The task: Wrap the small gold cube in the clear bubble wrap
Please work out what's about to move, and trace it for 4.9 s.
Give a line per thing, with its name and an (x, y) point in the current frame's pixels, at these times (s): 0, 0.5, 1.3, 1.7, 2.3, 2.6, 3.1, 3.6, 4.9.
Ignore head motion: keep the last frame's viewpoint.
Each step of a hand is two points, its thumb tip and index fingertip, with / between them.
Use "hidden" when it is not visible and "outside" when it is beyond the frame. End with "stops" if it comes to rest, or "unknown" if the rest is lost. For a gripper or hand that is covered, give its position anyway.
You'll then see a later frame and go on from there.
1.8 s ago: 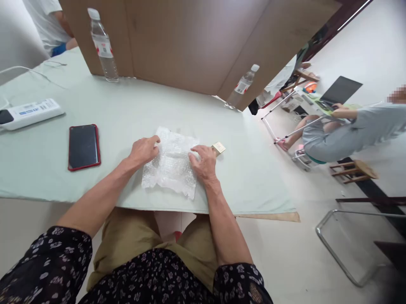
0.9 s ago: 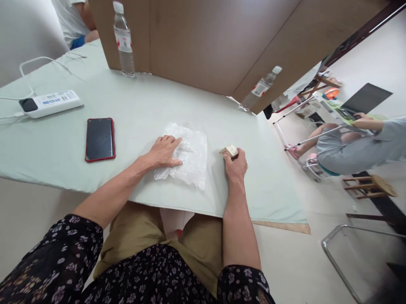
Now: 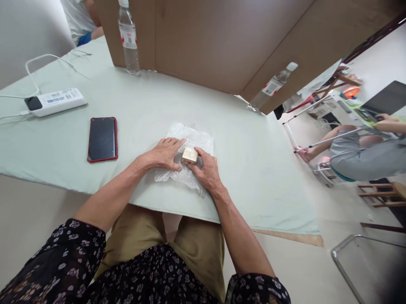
clear bubble wrap sheet: (187, 158) (187, 158) (187, 158) (187, 158) (187, 158) (186, 155) (190, 148) stops
right hand: (189, 163)/(192, 147) (188, 165)/(192, 149) (188, 168)/(188, 149) (188, 166)/(187, 150) (199, 160)/(198, 147) (193, 162)/(193, 146) (204, 158)/(198, 151) (199, 160)/(200, 162) (186, 167)/(184, 160)

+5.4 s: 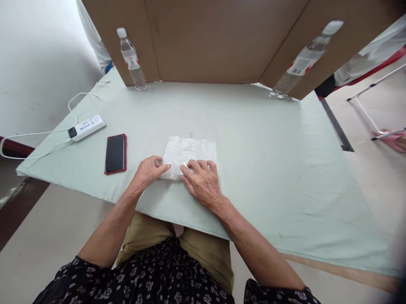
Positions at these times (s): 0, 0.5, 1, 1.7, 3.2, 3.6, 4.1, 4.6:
clear bubble wrap sheet: (188, 156) (192, 154) (196, 154) (198, 160) (202, 159) (202, 159) (202, 159) (199, 157)
left hand: (170, 164)/(163, 162) (176, 165)/(170, 166) (181, 170)/(186, 166) (193, 180)/(192, 168) (185, 176)/(193, 174) (186, 177)/(195, 175) (186, 178)/(194, 175) (187, 177)/(193, 178)
right hand: (183, 175)/(181, 168) (183, 174)/(180, 169) (187, 177)/(184, 174) (210, 161)/(209, 163) (212, 170)/(222, 161) (209, 171)/(224, 160) (204, 169)/(217, 156) (198, 163)/(208, 151)

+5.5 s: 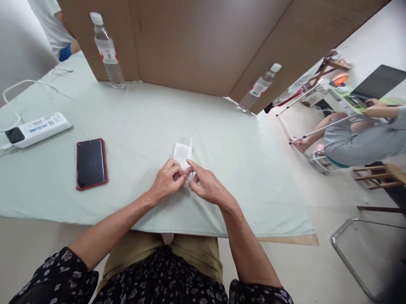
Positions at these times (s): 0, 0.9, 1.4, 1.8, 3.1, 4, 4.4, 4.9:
clear bubble wrap sheet: (184, 160) (184, 163) (184, 165) (185, 162) (183, 172) (183, 172) stops
left hand: (186, 173)/(182, 179) (183, 177)/(189, 171) (184, 177)/(190, 172) (184, 176)/(191, 172) (183, 177)/(183, 165) (185, 177)/(183, 162) (184, 179)/(178, 159) (184, 184)/(182, 159)
right hand: (191, 182)/(183, 160) (192, 167)/(185, 158) (186, 157)/(189, 149) (185, 154)/(188, 157) (189, 169)/(184, 170) (184, 176)/(181, 166) (197, 165)/(194, 167) (190, 169)/(183, 171)

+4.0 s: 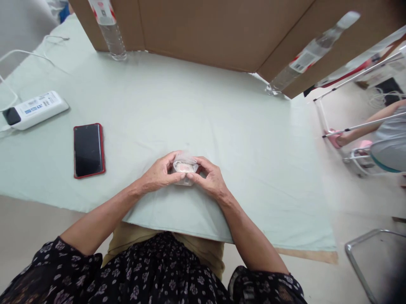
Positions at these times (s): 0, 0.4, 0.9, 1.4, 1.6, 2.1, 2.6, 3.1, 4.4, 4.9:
small gold cube: (185, 171) (185, 173) (185, 175) (184, 177) (185, 179) (183, 178) (185, 183) (186, 182) (184, 176) (183, 172)
clear bubble wrap sheet: (185, 168) (185, 170) (185, 171) (184, 173) (185, 174) (183, 173) (185, 178) (186, 179) (184, 175) (183, 172)
left hand: (187, 175)/(188, 156) (186, 177)/(183, 151) (186, 182)/(186, 151) (186, 183)/(189, 151) (186, 182)/(188, 152) (185, 177)/(185, 152) (186, 182)/(189, 157) (189, 179)/(191, 161) (180, 168)/(184, 165) (178, 165)/(182, 163)
right hand: (186, 174)/(185, 161) (203, 162)/(199, 162) (194, 166)/(187, 166) (191, 168)/(190, 167) (195, 167)/(196, 160) (187, 176)/(187, 163) (190, 168)/(189, 163) (191, 166)/(188, 168) (189, 169)/(184, 168) (180, 182)/(182, 170)

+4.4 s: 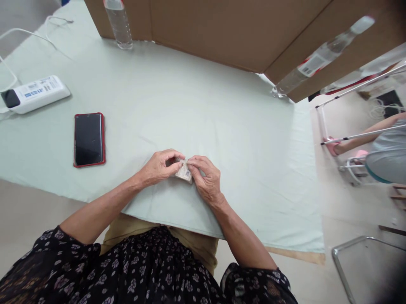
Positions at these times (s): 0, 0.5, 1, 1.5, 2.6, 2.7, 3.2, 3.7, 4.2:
small gold cube: (185, 171) (184, 168) (186, 160) stops
clear bubble wrap sheet: (185, 171) (184, 167) (186, 159) stops
left hand: (181, 163)/(185, 160) (179, 160)/(183, 159) (181, 161)/(185, 149) (181, 164)/(187, 159) (177, 159)/(179, 153) (177, 159)/(180, 153) (176, 159)/(179, 156) (178, 161)/(182, 155) (178, 162)/(181, 147)
right hand: (190, 164)/(185, 163) (181, 177)/(182, 166) (186, 167)/(184, 158) (186, 167)/(186, 155) (195, 167)/(200, 154) (190, 170)/(194, 155) (195, 166)/(199, 152) (185, 171)/(183, 161) (195, 165)/(192, 160)

